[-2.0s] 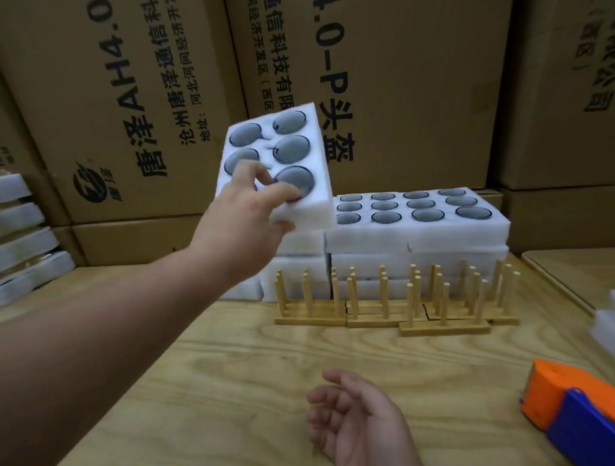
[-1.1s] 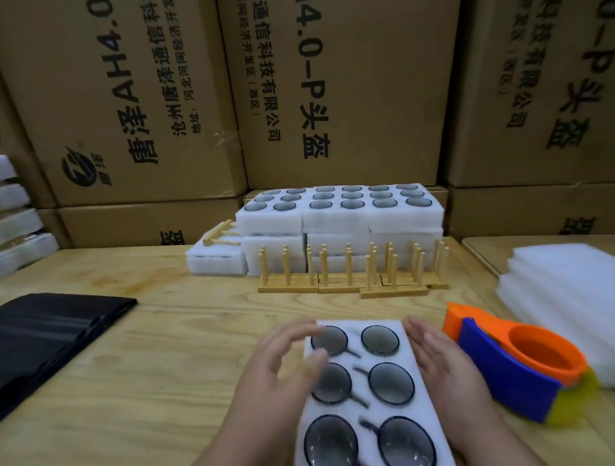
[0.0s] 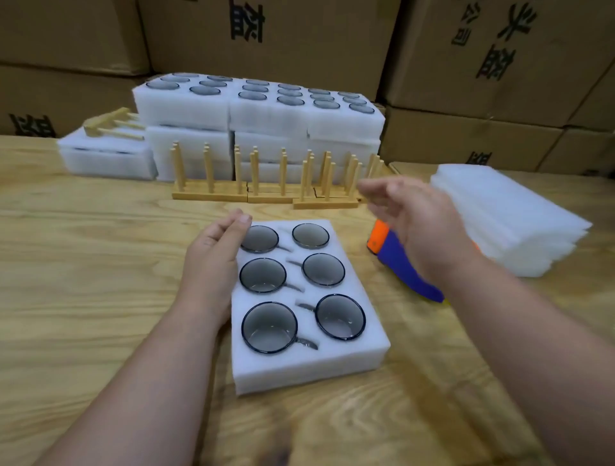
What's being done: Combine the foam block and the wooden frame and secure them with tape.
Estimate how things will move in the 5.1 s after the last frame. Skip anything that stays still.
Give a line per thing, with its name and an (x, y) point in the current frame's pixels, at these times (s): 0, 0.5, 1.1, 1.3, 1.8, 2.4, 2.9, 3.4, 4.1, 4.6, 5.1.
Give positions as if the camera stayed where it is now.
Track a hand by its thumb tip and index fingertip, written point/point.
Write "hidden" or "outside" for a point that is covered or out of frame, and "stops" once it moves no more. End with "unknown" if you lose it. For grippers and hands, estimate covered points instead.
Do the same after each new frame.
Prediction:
white foam block with six glass cups: (301, 303) (294, 301) (294, 301) (294, 301) (294, 301) (294, 301) (294, 301) (304, 333) (302, 319) (303, 347) (303, 347)
thin white foam sheet: (509, 204) (509, 204) hidden hidden hidden hidden (301, 240) (293, 252) (295, 245) (299, 261) (300, 266)

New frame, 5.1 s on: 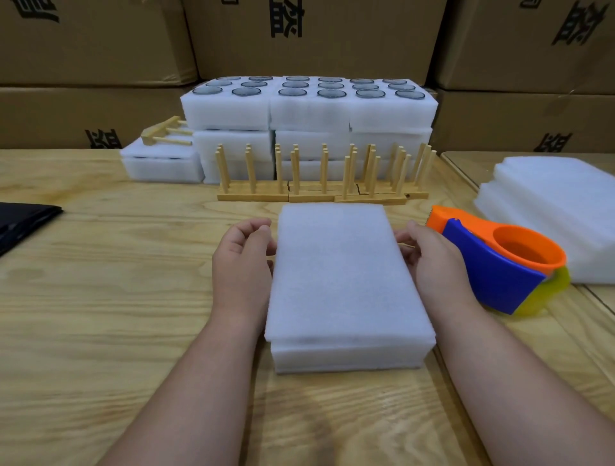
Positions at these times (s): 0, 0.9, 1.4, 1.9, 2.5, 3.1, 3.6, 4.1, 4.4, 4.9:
wooden frame with three pegs: (372, 188) (372, 188) (372, 188) (368, 185) (371, 135) (352, 177) (340, 228) (342, 237) (333, 231) (330, 242)
left hand: (266, 230)/(274, 223) (227, 217)/(231, 242) (215, 216)/(216, 246) (217, 215)/(220, 244) (219, 216)/(222, 243) (228, 215)/(232, 238) (270, 242)/(278, 230) (273, 246)/(285, 231) stops
right hand: (402, 226)/(385, 241) (430, 222)/(414, 227) (401, 114)/(401, 129) (388, 150)/(377, 155) (394, 96)/(392, 99) (408, 142)/(398, 150) (377, 194)/(377, 199) (348, 232)/(344, 221) (339, 227)/(338, 230) (342, 214)/(349, 223)

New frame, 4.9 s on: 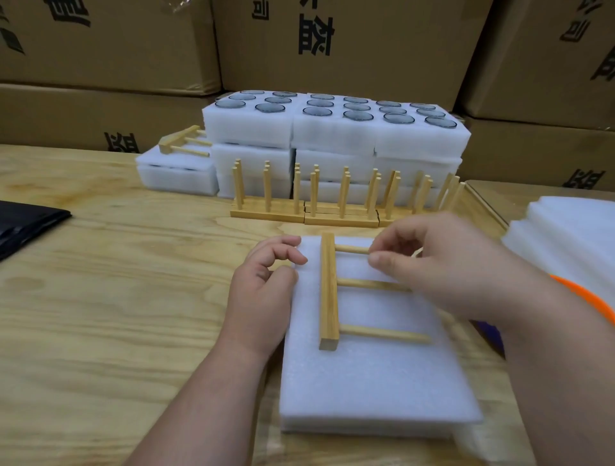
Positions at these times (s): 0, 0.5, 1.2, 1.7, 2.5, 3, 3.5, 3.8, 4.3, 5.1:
orange and blue tape dispenser: (577, 303) (577, 303) (577, 303) (577, 303) (577, 303) (577, 303) (577, 303) (519, 316) (607, 131) (467, 118)
left hand: (287, 279)/(305, 267) (297, 279)/(306, 233) (299, 282)/(302, 231) (293, 278)/(297, 229) (298, 275)/(297, 221) (297, 271)/(292, 223) (291, 265)/(291, 223) (281, 256)/(284, 225) (250, 232)/(259, 214) (403, 280)/(378, 113)
right hand: (367, 253)/(374, 263) (399, 250)/(384, 222) (394, 235)/(384, 229) (374, 233)/(372, 220) (397, 231)/(389, 218) (398, 247)/(390, 233) (447, 225)/(442, 208) (467, 287)/(545, 299) (563, 122)/(536, 149) (452, 141)/(392, 149)

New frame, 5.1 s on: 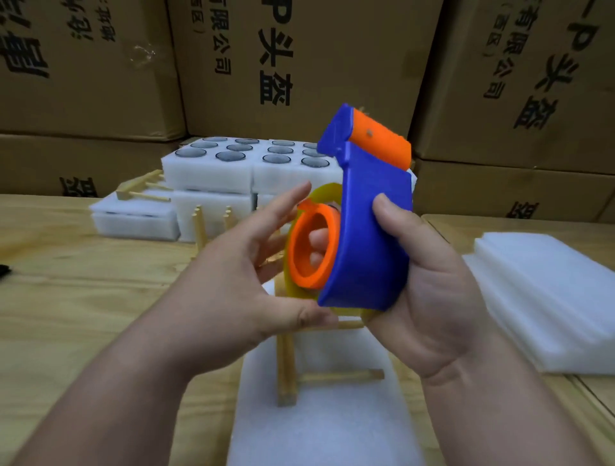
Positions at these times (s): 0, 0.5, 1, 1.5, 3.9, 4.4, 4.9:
orange and blue tape dispenser: (356, 216) (377, 212) (368, 216) (356, 229) (354, 326) hidden hidden
left hand: (341, 342)/(314, 178) (304, 253)/(265, 142) (322, 277)/(326, 217) (309, 248)/(328, 237) (177, 314)/(189, 326) unknown
right hand: (378, 205)/(330, 210) (372, 267)/(379, 236) (368, 263)/(368, 230) (358, 279)/(350, 249) (394, 232)/(392, 224) unknown

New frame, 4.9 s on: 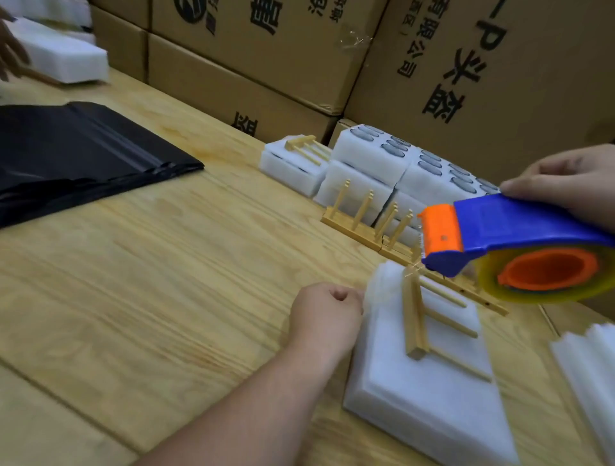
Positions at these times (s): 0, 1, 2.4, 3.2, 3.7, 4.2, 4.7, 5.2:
orange and blue tape dispenser: hidden (503, 244) (517, 302) (527, 303) (573, 339) (602, 374) outside outside

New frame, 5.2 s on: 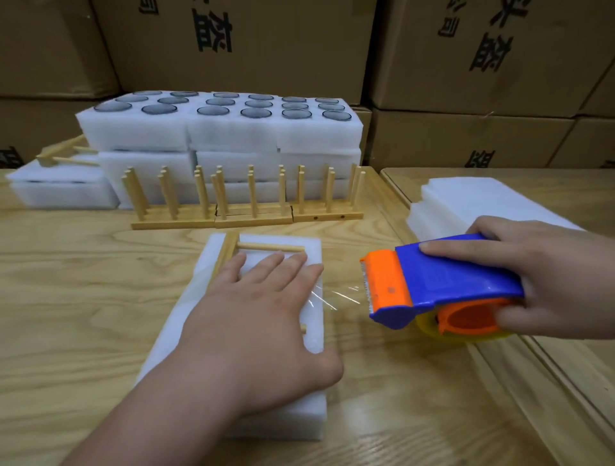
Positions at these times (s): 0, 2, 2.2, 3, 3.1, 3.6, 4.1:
white foam block with six glass cups: (277, 428) (277, 428) (277, 428) (277, 428) (277, 428) (167, 415) (190, 400)
thin white foam sheet: (245, 322) (245, 322) (245, 322) (245, 322) (245, 322) (215, 327) (108, 318)
wooden frame with three pegs: (235, 252) (235, 252) (235, 252) (235, 252) (235, 252) (228, 276) (120, 275)
orange and blue tape dispenser: (444, 286) hidden (444, 288) (367, 251) (381, 260) stops
left hand: (343, 348)/(326, 241) (344, 344)/(326, 255) (341, 341)/(319, 249) (338, 342)/(319, 251) (338, 341)/(319, 250) (320, 325)/(303, 247) (217, 323)/(201, 246)

